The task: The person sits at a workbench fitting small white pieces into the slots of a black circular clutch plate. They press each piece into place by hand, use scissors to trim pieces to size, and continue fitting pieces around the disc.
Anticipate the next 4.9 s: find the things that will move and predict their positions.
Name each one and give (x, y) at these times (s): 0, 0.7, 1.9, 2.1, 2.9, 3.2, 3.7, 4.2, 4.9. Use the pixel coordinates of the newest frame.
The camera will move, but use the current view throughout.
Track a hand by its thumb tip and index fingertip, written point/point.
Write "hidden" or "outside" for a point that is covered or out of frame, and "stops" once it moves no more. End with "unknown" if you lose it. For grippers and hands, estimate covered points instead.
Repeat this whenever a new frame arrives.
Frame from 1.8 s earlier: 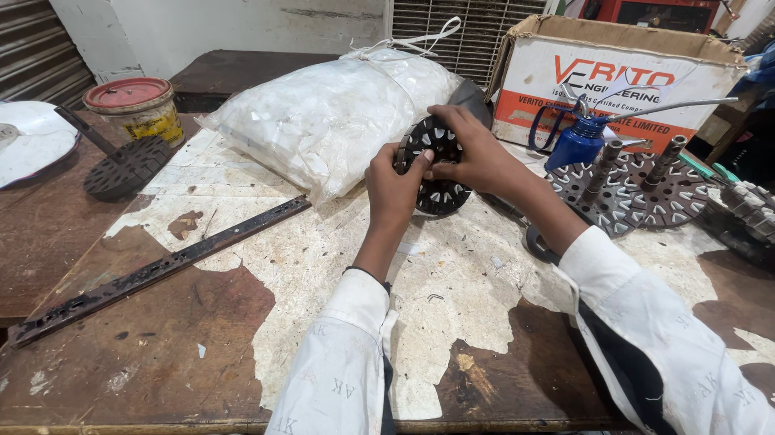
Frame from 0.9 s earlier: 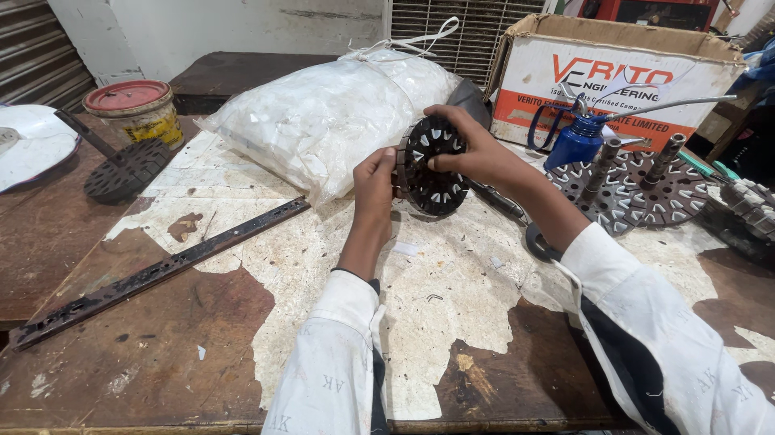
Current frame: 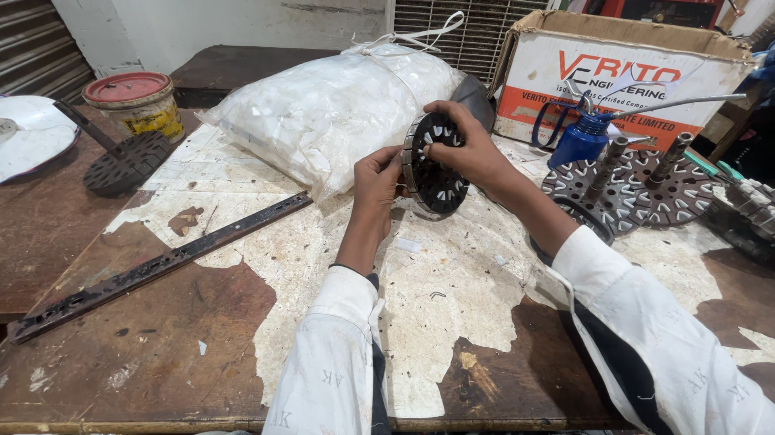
black slotted disc with shaft: (436, 164) (441, 166) (455, 157) (452, 156) (456, 154) (450, 156) (460, 160) (458, 172) (446, 164)
small white insert piece: hidden (430, 147) hidden hidden (443, 133) (432, 136) (467, 104) (442, 117) (412, 104)
left hand: (407, 149)/(415, 149) (420, 161)/(424, 149) (428, 145)/(437, 144) (424, 145)/(434, 144) (433, 134)/(436, 139) (423, 135)/(431, 140) (444, 125)/(431, 110) (447, 124)/(439, 114) (414, 107)/(417, 111)
right hand: (428, 152)/(424, 110) (442, 161)/(433, 142) (455, 153)/(452, 132) (452, 153)/(448, 130) (442, 139)/(453, 113) (442, 140)/(444, 123) (476, 111)/(479, 96) (454, 123)/(452, 117) (583, 250)/(598, 218)

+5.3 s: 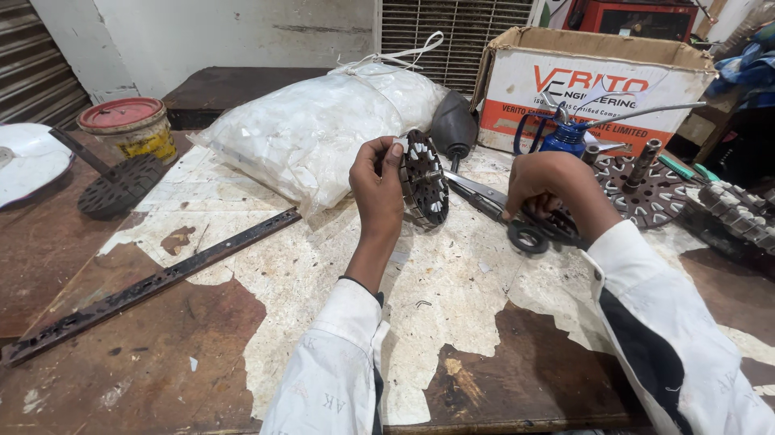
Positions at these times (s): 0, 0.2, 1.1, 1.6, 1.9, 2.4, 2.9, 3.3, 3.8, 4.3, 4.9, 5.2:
black-handled scissors: (494, 197) (491, 180) (436, 96) (424, 132) (435, 157) (429, 153) (425, 151) (432, 153) (431, 151) (430, 153) (438, 154) (459, 114)
small white insert piece: (400, 141) (397, 141) (389, 138) (368, 133) (374, 137) (375, 137) (373, 136) (377, 138) (377, 136) (372, 137) (372, 141) (378, 140)
left hand: (399, 144)/(400, 145) (398, 141)/(400, 142) (389, 139)/(391, 140) (369, 131)/(369, 129) (373, 133)/(371, 135) (373, 135)/(371, 135) (370, 135)/(370, 133) (375, 138)/(376, 135) stops
right hand: (506, 219)/(520, 213) (499, 188)/(514, 193) (432, 119)/(422, 114) (450, 179)/(440, 159) (475, 197)/(457, 166) (464, 189)/(440, 176) (462, 188)/(437, 175) (466, 198)/(444, 169) (463, 192)/(439, 175) (467, 203)/(441, 172) (473, 199)/(452, 175) (471, 162)/(463, 140)

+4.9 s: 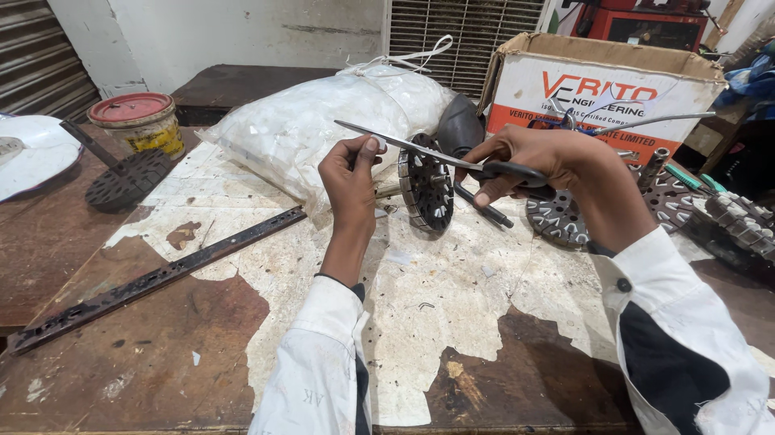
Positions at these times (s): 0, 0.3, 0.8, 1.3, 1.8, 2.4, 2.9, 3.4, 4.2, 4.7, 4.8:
black-handled scissors: (444, 157) (466, 118) (478, 198) (464, 105) (440, 158) (437, 155) (438, 153) (430, 157) (427, 159) (480, 132) (498, 166)
small white insert piece: (379, 144) (385, 143) (401, 140) (397, 138) (386, 139) (386, 140) (386, 137) (379, 140) (375, 142) (382, 139) (389, 137)
left hand: (377, 139)/(379, 140) (382, 138)/(384, 138) (402, 143)/(402, 137) (399, 140)/(398, 132) (385, 138)/(382, 134) (383, 139)/(372, 138) (382, 138)/(358, 136) (376, 138)/(354, 135) (370, 141)/(349, 136) (381, 135)/(359, 122) (391, 136)/(371, 117)
right hand: (478, 203)/(459, 179) (478, 167)/(469, 145) (490, 220)/(500, 206) (491, 148)/(462, 134) (462, 203)/(448, 170) (476, 194)/(457, 172) (478, 193)/(458, 168) (466, 190)/(448, 173) (455, 201)/(439, 185) (470, 163)/(479, 144) (505, 193)/(512, 183)

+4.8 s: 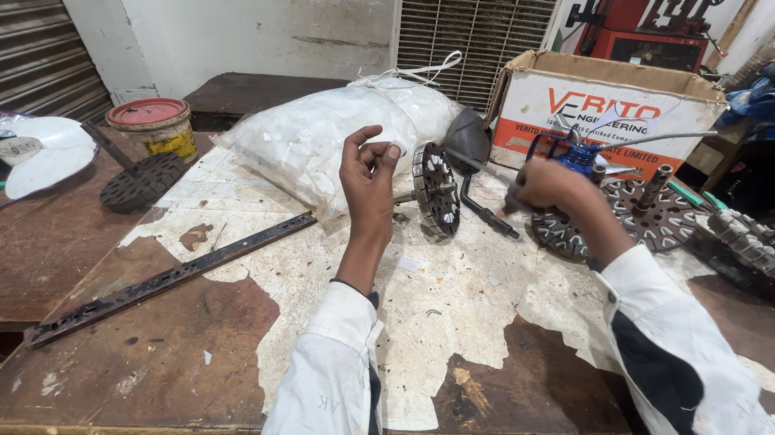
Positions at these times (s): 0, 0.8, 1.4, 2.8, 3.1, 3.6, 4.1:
black-handled scissors: (503, 179) (492, 225) stops
small white insert piece: (398, 149) (423, 151) (435, 164) hidden hidden hidden hidden
left hand: (400, 148)/(382, 128) (423, 155)/(425, 139) (424, 162)/(399, 147) (431, 173)/(424, 175) (392, 155)/(411, 173) (423, 178)/(412, 173) (419, 180)/(411, 175)
right hand: (508, 204)/(515, 195) (429, 157)/(424, 147) (445, 172)/(442, 162) (437, 222)/(441, 137) (424, 219)/(448, 148) (426, 219)/(453, 160) (425, 218)/(450, 160)

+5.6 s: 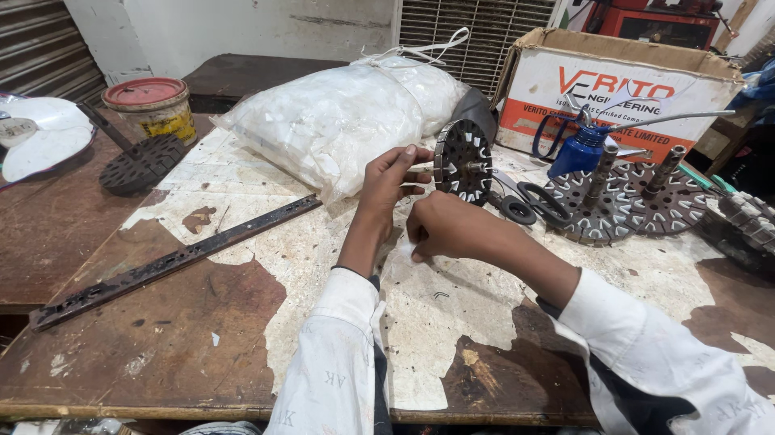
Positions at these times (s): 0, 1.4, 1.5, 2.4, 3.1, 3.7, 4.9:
black slotted disc with shaft: (463, 164) (452, 178) stops
small white insert piece: (411, 251) (439, 134) (438, 133) (442, 141) (441, 150) hidden hidden
left hand: (412, 148)/(426, 156) (432, 139)/(424, 123) (433, 138)/(425, 121) (436, 139)/(436, 140) (428, 149)/(431, 146) (428, 148)/(432, 145) (416, 151)/(425, 152)
right hand: (420, 261)/(424, 246) (448, 138)/(447, 129) (450, 136)/(446, 128) (447, 155)/(438, 128) (445, 156)/(449, 145) (446, 149)/(446, 141) (441, 159)/(436, 147)

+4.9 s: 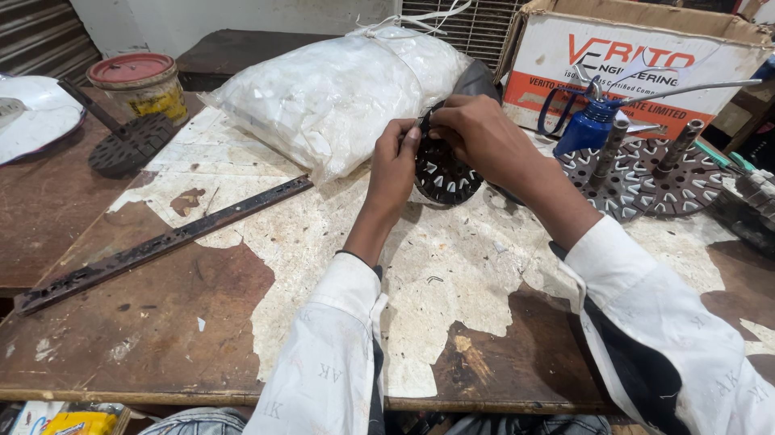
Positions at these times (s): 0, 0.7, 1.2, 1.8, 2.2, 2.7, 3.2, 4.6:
left hand: (414, 128)/(424, 129) (416, 131)/(424, 130) (432, 133)/(418, 137) (427, 133)/(421, 136) (389, 118)/(423, 139) (401, 126)/(424, 139) (406, 123)/(429, 137) (417, 140)/(427, 138)
right hand: (440, 136)/(435, 124) (434, 126)/(449, 109) (429, 173)/(430, 100) (430, 174)/(429, 100) (427, 134)/(429, 101) (428, 133)/(437, 102) (439, 133)/(434, 96) (440, 133)/(429, 105)

